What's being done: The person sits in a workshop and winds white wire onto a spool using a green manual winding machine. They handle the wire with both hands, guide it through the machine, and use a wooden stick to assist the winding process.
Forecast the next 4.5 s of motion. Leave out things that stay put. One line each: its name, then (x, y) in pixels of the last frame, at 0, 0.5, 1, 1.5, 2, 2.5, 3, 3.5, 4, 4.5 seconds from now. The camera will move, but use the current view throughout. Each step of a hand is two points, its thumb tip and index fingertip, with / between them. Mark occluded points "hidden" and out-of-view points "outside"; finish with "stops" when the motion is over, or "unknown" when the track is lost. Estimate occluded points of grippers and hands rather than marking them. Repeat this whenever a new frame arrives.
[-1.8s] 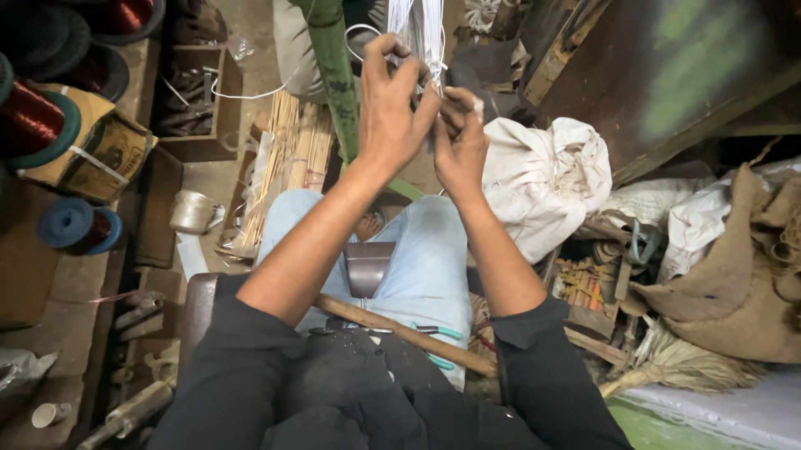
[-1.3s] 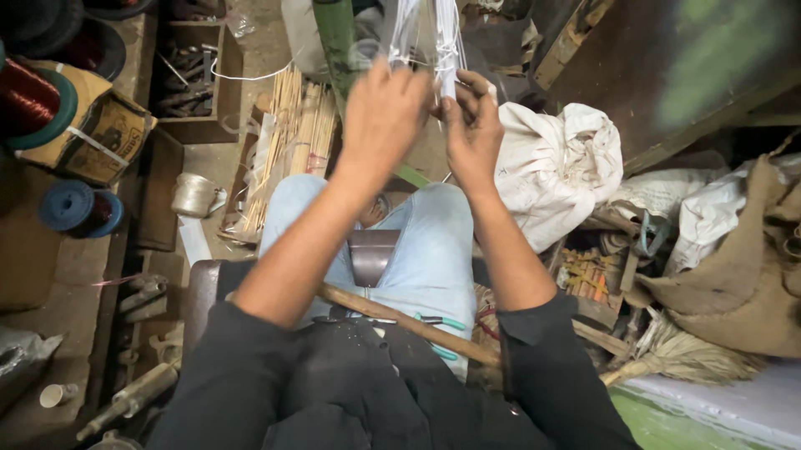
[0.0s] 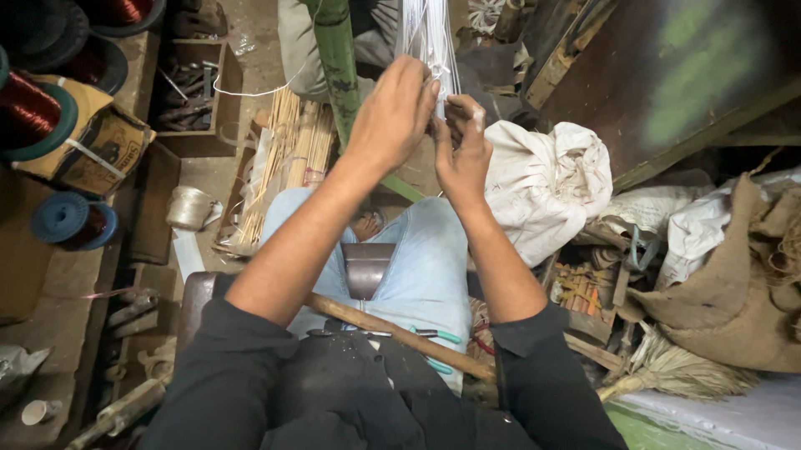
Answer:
white wire coil: (439, 53) (434, 59) (438, 57) (436, 59) (433, 45) (430, 53) (431, 67) (432, 60) (434, 63) (428, 56)
left hand: (435, 83)/(424, 75) (466, 136)/(463, 124) (428, 77)/(428, 60) (424, 75)/(422, 56) (434, 92)/(418, 52) (422, 123)/(421, 103) (462, 204)/(481, 173) (417, 93)/(417, 70) (410, 86)/(414, 44) (412, 88)/(412, 71)
right hand: (438, 119)/(457, 96) (436, 128)/(443, 117) (432, 123)/(451, 73) (428, 122)/(453, 92) (430, 122)/(437, 92) (428, 129)/(425, 126) (429, 135)/(445, 100) (425, 130)/(451, 92) (429, 137)/(458, 74) (420, 128)/(435, 116)

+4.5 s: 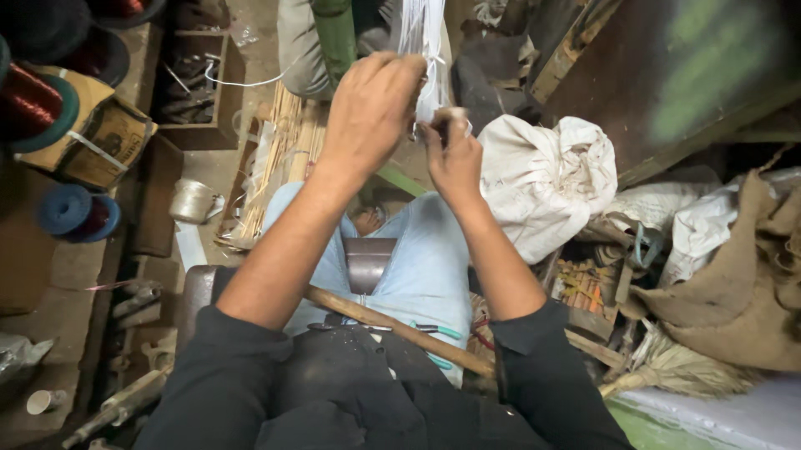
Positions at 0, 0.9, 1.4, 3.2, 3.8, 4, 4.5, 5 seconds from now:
white wire coil: (433, 53) (437, 43) (490, 53) (575, 12) (543, 168) (534, 208) (445, 213) (470, 223)
bundle of white wire coils: (412, 27) (382, 37) (389, 67) stops
left hand: (417, 86)/(417, 68) (393, 119)/(406, 94) (416, 153)/(423, 125) (376, 235)/(381, 190) (441, 244)/(433, 172) (448, 240)/(446, 211) (386, 189)/(381, 179) (387, 196)/(387, 186)
right hand: (425, 125)/(439, 113) (451, 83)/(451, 60) (515, 69)/(516, 52) outside (637, 153)/(628, 138) (613, 237)/(624, 198) (439, 379)/(446, 314) (644, 322)/(677, 300)

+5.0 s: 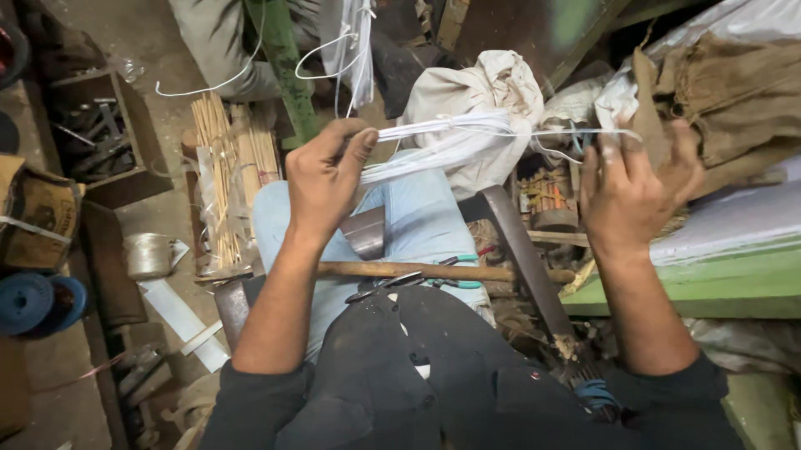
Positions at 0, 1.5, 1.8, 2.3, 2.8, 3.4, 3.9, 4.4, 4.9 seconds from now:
white wire coil: (438, 140) (391, 199) (407, 187) (367, 203) (415, 197) (380, 250) (364, 257) (385, 265) (355, 221)
left hand: (371, 132)/(365, 127) (417, 190)/(438, 146) (397, 177)/(421, 146) (434, 212)/(445, 195) (349, 206)/(224, 184) (286, 290)/(332, 286) (355, 285)/(375, 267) (371, 284)/(407, 195) (282, 199)/(327, 134)
right hand: (586, 172)/(602, 144) (436, 201)/(440, 179) (480, 191)/(481, 179) (476, 226)/(468, 215) (525, 215)/(511, 218) (451, 231)/(446, 196) (386, 245)/(370, 217) (408, 204)/(405, 206) (431, 224)/(419, 193)

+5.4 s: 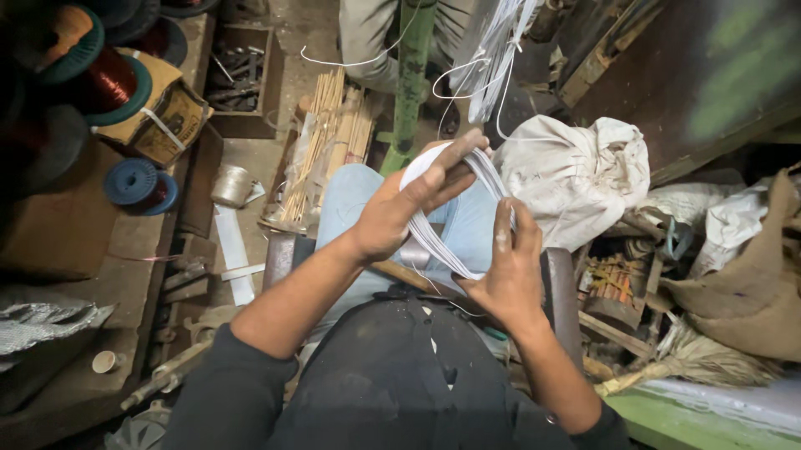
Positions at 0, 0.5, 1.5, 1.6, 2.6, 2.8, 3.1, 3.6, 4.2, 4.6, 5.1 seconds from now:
white wire coil: (453, 207) (458, 202) (475, 143) (470, 134) (559, 69) (740, 137) (722, 128) (480, 34) (473, 61) (456, 52) (437, 52)
left hand: (431, 168)/(469, 136) (438, 157)/(477, 134) (458, 64)/(514, 59) (446, 42)/(513, 49) outside (549, 118)/(584, 40) (511, 153)/(547, 141) (404, 10)/outside outside outside outside
right hand: (457, 267)/(509, 199) (472, 270)/(510, 202) (501, 157)/(511, 115) (509, 147)/(508, 111) (615, 77)/outside (716, 82)/(755, 31) (671, 55)/(695, 29) outside outside outside outside

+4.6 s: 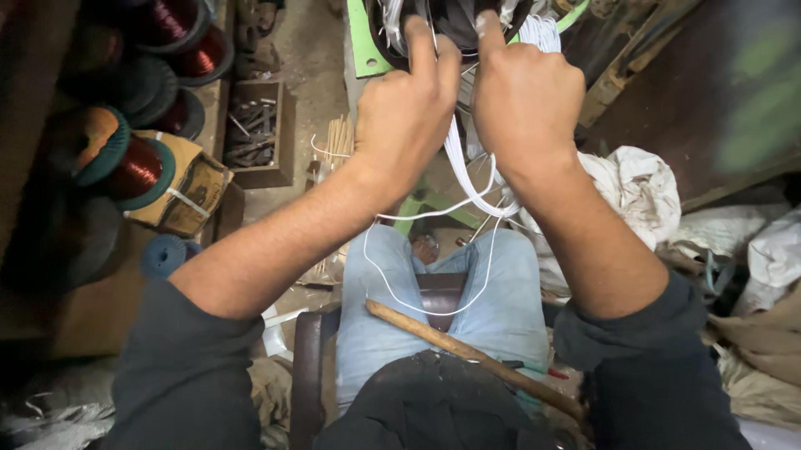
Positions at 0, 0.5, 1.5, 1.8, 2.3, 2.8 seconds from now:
white wire coil: (458, 131) (439, 131) (478, 115) (482, 94) (485, 93) (473, 83)
left hand: (425, 84)/(431, 40) (407, 79)/(411, 57) (434, 70)/(435, 59) (448, 49)/(448, 39) (454, 63)/(440, 61) (435, 47)/(430, 39)
right hand: (494, 58)/(493, 15) (475, 55)/(476, 23) (518, 51)/(510, 30) (519, 32)/(515, 4) (515, 64)/(502, 22) (489, 37)/(487, 13)

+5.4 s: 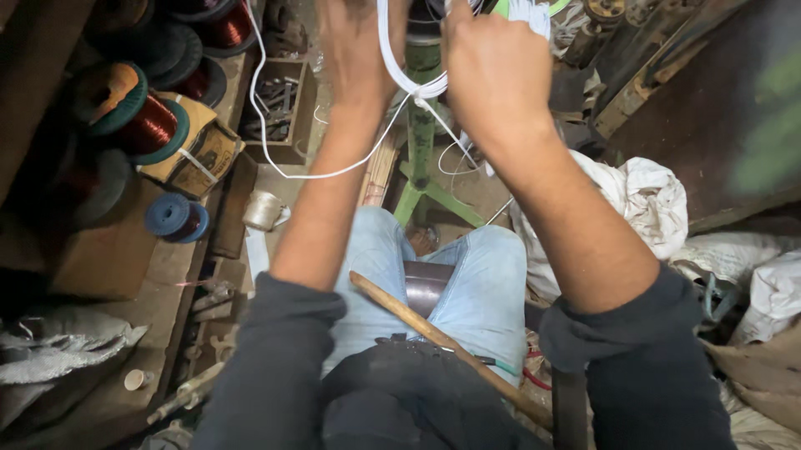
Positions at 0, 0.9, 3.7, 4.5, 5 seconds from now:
white wire coil: (413, 50) (469, 43) (413, 2) outside outside
left hand: outside (439, 27)/(444, 27) unknown
right hand: (451, 24)/(465, 26) (497, 10)/(516, 4) (465, 28)/outside (491, 214)/(486, 193) (458, 285)/(459, 267)

